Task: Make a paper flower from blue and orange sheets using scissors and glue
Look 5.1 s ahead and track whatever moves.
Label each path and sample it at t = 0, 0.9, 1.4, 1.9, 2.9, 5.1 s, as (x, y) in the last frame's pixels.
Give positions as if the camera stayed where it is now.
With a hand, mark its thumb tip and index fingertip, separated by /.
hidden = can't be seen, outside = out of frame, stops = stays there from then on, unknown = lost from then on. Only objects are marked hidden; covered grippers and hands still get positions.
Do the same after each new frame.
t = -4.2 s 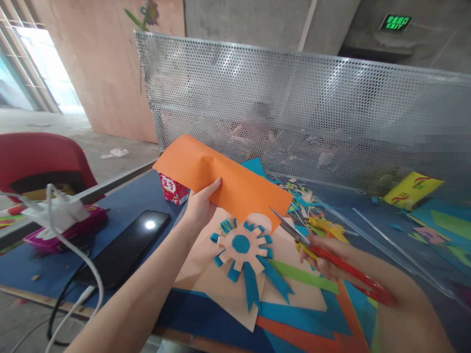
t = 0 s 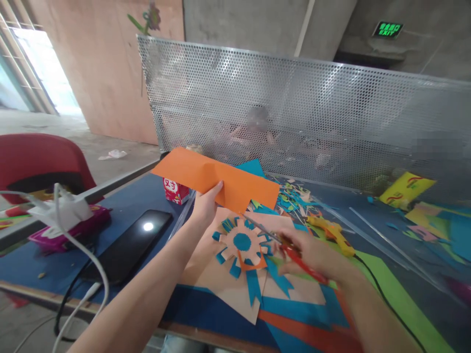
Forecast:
large orange paper sheet: (217, 180) (218, 182) (221, 180) (259, 199) (249, 235) (235, 171)
red-handled scissors: (287, 248) (316, 200) (303, 182) (383, 174) (334, 203) hidden
right hand: (271, 269)/(270, 249) (294, 202)/(303, 199) (291, 172)/(296, 181) (335, 179)/(330, 173) (309, 208)/(319, 206) unknown

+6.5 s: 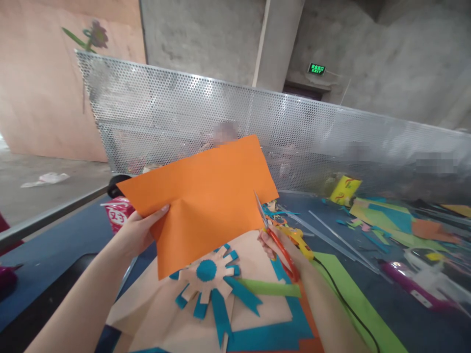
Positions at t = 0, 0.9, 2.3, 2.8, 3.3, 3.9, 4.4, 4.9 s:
large orange paper sheet: (204, 202) (205, 204) (201, 205) (200, 207) (200, 208) stops

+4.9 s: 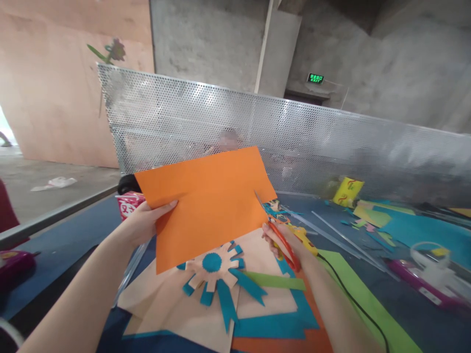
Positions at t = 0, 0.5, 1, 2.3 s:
right hand: (257, 226)/(265, 235) (260, 222)/(265, 236) (258, 222)/(265, 236) (267, 220)/(272, 237)

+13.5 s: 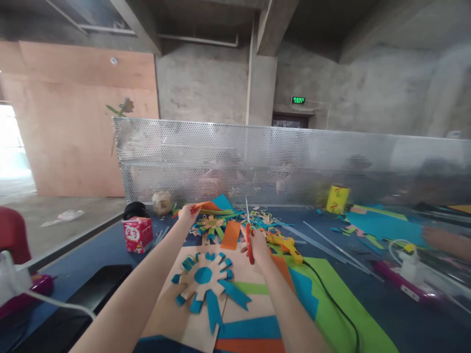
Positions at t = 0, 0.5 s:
large orange paper sheet: (205, 207) (210, 192)
left hand: (193, 197)/(195, 198) (202, 186)/(204, 186)

